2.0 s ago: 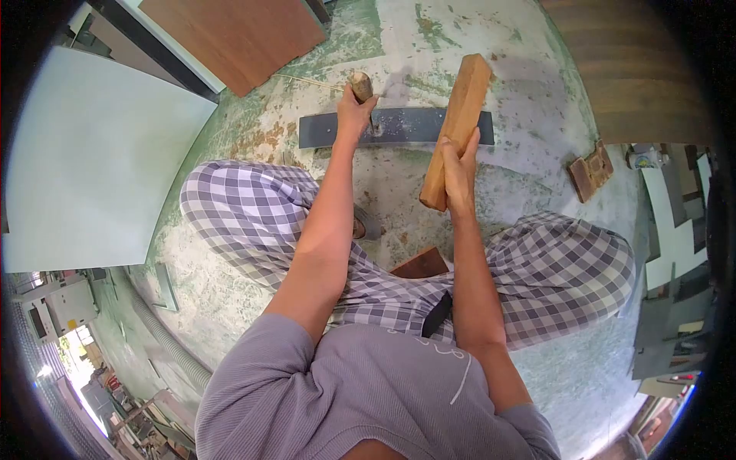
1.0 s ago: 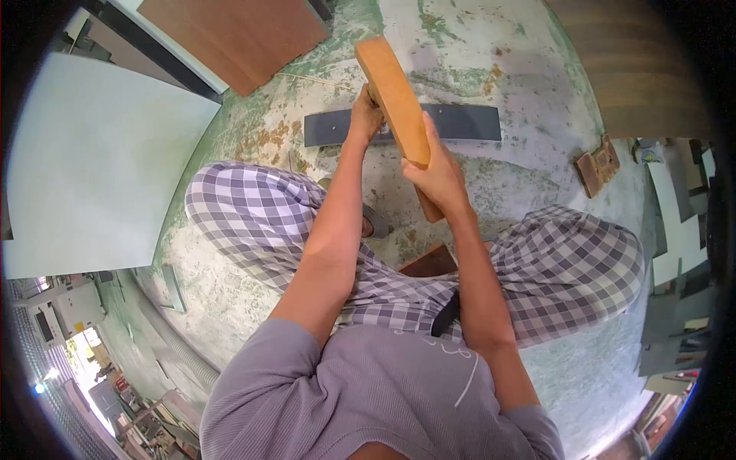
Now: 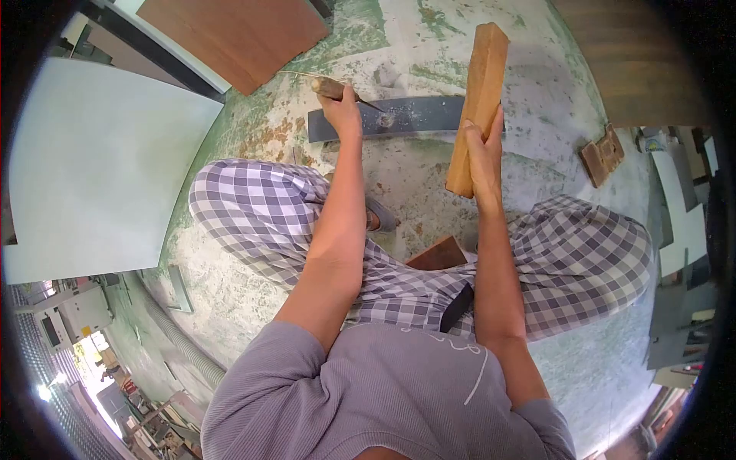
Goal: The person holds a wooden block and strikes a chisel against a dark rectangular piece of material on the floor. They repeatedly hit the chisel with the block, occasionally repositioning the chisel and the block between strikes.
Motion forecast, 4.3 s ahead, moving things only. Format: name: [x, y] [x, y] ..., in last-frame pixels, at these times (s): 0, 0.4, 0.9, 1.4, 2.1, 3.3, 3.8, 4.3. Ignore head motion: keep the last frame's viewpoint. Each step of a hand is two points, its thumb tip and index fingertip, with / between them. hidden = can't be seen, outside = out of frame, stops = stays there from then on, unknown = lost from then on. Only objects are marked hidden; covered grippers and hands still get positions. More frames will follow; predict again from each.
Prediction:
long wooden block: [480, 109] [473, 104] [439, 109] [459, 93] [485, 107] [499, 107] [491, 103] [418, 109]
wooden-handled chisel: [344, 94] [368, 97] [408, 97] [416, 100] [389, 91] [393, 92] [402, 96] [392, 97]
dark rectangular board: [405, 115] [405, 115] [405, 115] [405, 115] [396, 115] [421, 116] stops
left hand: [347, 83]/[326, 83] [379, 88]/[358, 82] [423, 99]/[414, 85] [431, 106]/[422, 89] [400, 94]/[386, 83] [406, 84]/[386, 75] [414, 95]/[404, 84] [417, 95]/[406, 78]
right hand: [468, 122]/[500, 109] [457, 124]/[494, 104] [432, 144]/[466, 105] [441, 143]/[478, 106] [471, 121]/[504, 110] [489, 111]/[516, 108] [477, 114]/[511, 108] [421, 143]/[444, 96]

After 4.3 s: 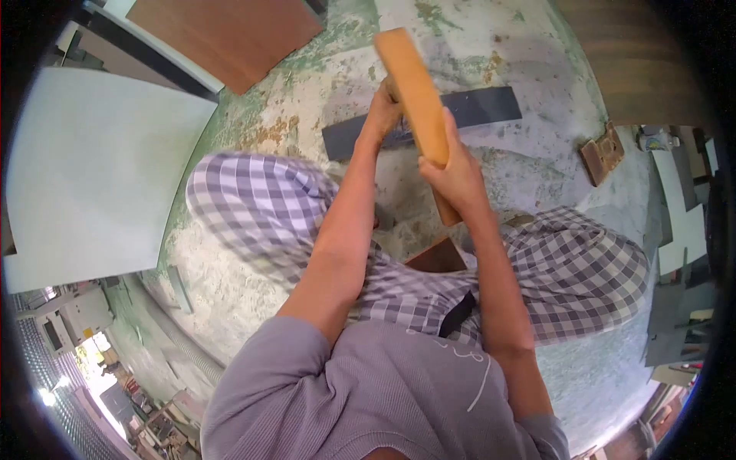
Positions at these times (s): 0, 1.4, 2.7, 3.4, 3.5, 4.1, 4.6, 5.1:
long wooden block: [422, 118] [456, 84] [465, 78] [475, 67] [476, 67] [441, 94] [453, 91] [483, 64]
wooden-handled chisel: [392, 99] [370, 105] [399, 98] [412, 99] [414, 99] [410, 100] [381, 95] [399, 92]
left hand: [419, 97]/[406, 78] [378, 97]/[369, 96] [410, 100]/[403, 88] [424, 103]/[421, 85] [424, 103]/[423, 86] [428, 105]/[422, 88] [387, 87]/[376, 83] [404, 91]/[394, 83]
right hand: [424, 156]/[450, 104] [460, 118]/[474, 68] [464, 110]/[480, 60] [472, 107]/[492, 24] [470, 111]/[489, 30] [458, 135]/[464, 77] [452, 114]/[472, 73] [466, 85]/[493, 18]

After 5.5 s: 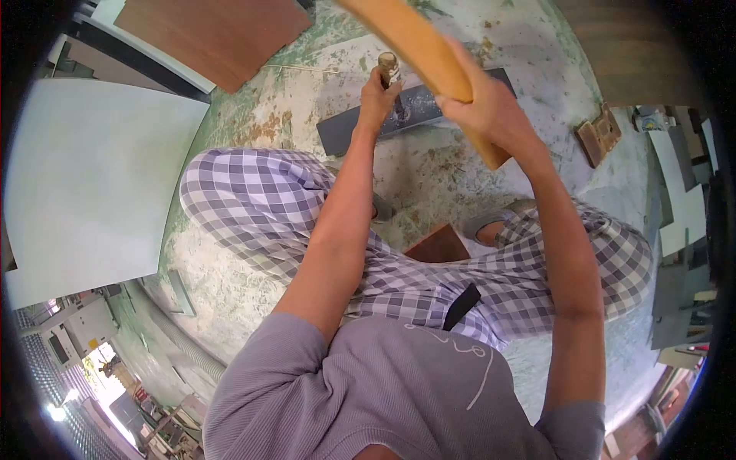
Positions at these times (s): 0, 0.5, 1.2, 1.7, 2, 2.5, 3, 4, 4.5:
long wooden block: [435, 63] [450, 61] [461, 58] [482, 58] [478, 49] [513, 59] [531, 75] [459, 112] [478, 138]
wooden-handled chisel: [392, 80] [394, 80] [353, 131] [356, 86] [377, 87] [436, 93] [429, 93] [424, 98] [437, 116]
left hand: [401, 84]/[388, 75] [404, 84]/[391, 72] [334, 123]/[339, 126] [369, 77]/[348, 82] [395, 78]/[367, 75] [456, 93]/[445, 78] [447, 94]/[436, 79] [451, 98]/[443, 84] [457, 116]/[461, 110]
right hand: [445, 106]/[447, 44] [437, 98]/[447, 35] [467, 87]/[482, 45] [486, 75]/[502, 48] [482, 73]/[502, 46] [500, 84]/[541, 60] [502, 113]/[552, 93] [455, 137]/[497, 111] [467, 139]/[494, 128]

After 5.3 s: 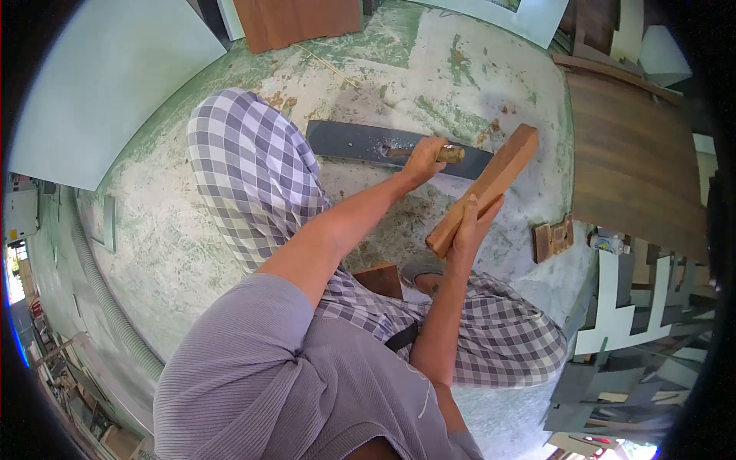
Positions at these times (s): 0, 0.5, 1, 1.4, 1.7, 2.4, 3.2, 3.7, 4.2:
long wooden block: [484, 190] [453, 172] [467, 179] [469, 175] [457, 187] [455, 194] [469, 187] [461, 183] [405, 112]
wooden-handled chisel: [429, 153] [422, 152] [425, 153] [423, 159] [420, 158] [413, 151] [391, 101] [373, 112] [365, 119]
left hand: [444, 164]/[446, 150] [444, 162]/[444, 146] [441, 164]/[443, 144] [439, 169]/[442, 155] [438, 171]/[441, 157] [428, 160]/[431, 148] [412, 105]/[399, 93] [388, 109]/[378, 100] [382, 117]/[375, 107]
right hand: [473, 196]/[500, 194] [439, 201]/[478, 185] [449, 198]/[487, 187] [440, 200]/[479, 185] [438, 205]/[476, 195] [446, 200]/[466, 195] [462, 196]/[479, 193] [450, 193]/[475, 187] [429, 153]/[437, 85]

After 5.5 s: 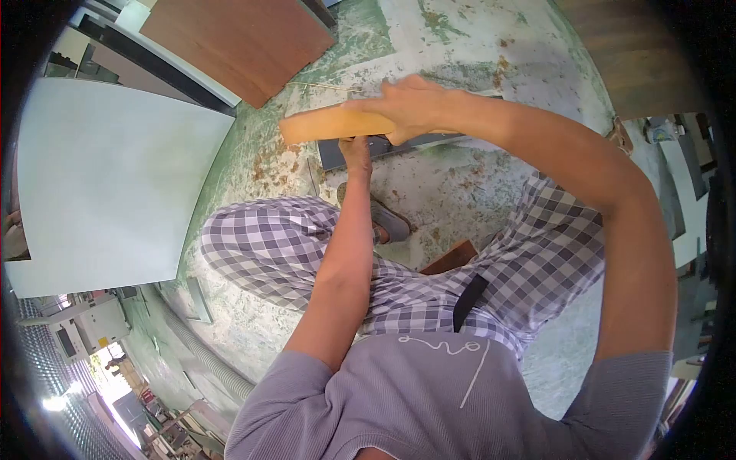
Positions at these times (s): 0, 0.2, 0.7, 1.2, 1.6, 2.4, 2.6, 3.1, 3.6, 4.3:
long wooden block: [362, 120] [327, 121] [358, 123] [339, 132] [332, 134] [388, 73] [403, 81] [416, 77] [424, 69] [385, 28]
wooden-handled chisel: hidden hidden hidden hidden hidden [346, 137] [342, 138] [350, 152] [341, 123] [380, 108]
left hand: [364, 121]/[355, 116] [364, 123]/[357, 117] [364, 123]/[356, 118] [363, 127]/[356, 120] [366, 130]/[353, 120] [339, 121]/[335, 126] [333, 125]/[331, 128] [321, 145]/[326, 150] [333, 112]/[326, 114] [393, 101]/[378, 96]
right hand: [389, 135]/[342, 111] [371, 129]/[311, 105] [386, 142]/[332, 118] [377, 136]/[315, 122] [377, 141]/[317, 121] [427, 94]/[381, 50] [441, 102]/[397, 58] [454, 102]/[416, 57] [461, 96]/[423, 49] [431, 82]/[409, 13]

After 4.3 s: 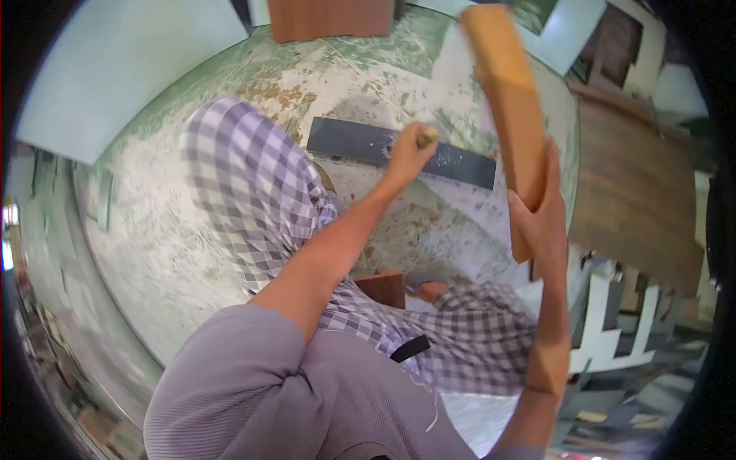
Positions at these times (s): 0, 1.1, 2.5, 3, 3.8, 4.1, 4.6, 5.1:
long wooden block: [517, 127] [502, 196] [471, 191] [497, 215] [458, 221] [476, 208] [476, 202] [486, 187]
wooden-handled chisel: [419, 140] [429, 159] [431, 166] [433, 166] [429, 178] [443, 169] [436, 161] [427, 153]
left hand: [435, 144]/[425, 130] [448, 170]/[442, 150] [452, 173]/[448, 160] [451, 175]/[450, 162] [444, 188]/[449, 184] [454, 175]/[460, 169] [449, 168]/[454, 153] [442, 158]/[442, 143]
right hand: [511, 195]/[545, 139] [447, 221]/[496, 210] [441, 216]/[486, 206] [448, 223]/[491, 222] [446, 224]/[469, 223] [462, 212]/[483, 212] [462, 209]/[486, 206] [459, 207]/[496, 201]

